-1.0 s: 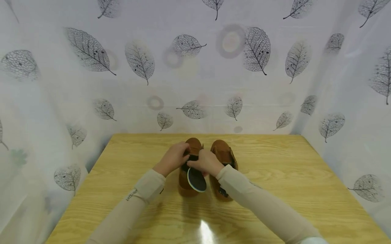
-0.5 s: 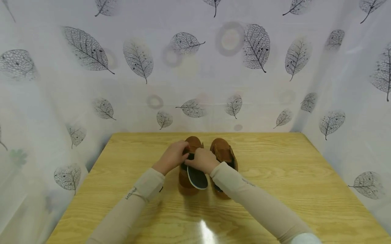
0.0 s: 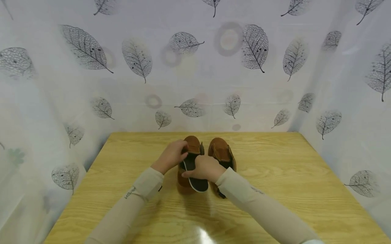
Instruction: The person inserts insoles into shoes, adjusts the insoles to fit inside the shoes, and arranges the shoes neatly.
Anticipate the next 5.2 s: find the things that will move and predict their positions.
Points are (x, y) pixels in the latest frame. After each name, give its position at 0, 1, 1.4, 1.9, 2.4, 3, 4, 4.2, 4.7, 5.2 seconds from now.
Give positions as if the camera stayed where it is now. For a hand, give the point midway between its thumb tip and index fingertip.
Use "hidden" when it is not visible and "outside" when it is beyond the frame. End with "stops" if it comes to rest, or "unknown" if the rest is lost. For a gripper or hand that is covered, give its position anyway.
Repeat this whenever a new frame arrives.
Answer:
black insole with white edge: (195, 173) (190, 168) (190, 165) (191, 163) (189, 163) (186, 166) hidden hidden hidden hidden
right hand: (189, 175) (186, 167) (189, 176) (188, 167) (187, 164) (184, 166) (191, 164) (190, 163) (187, 161) unknown

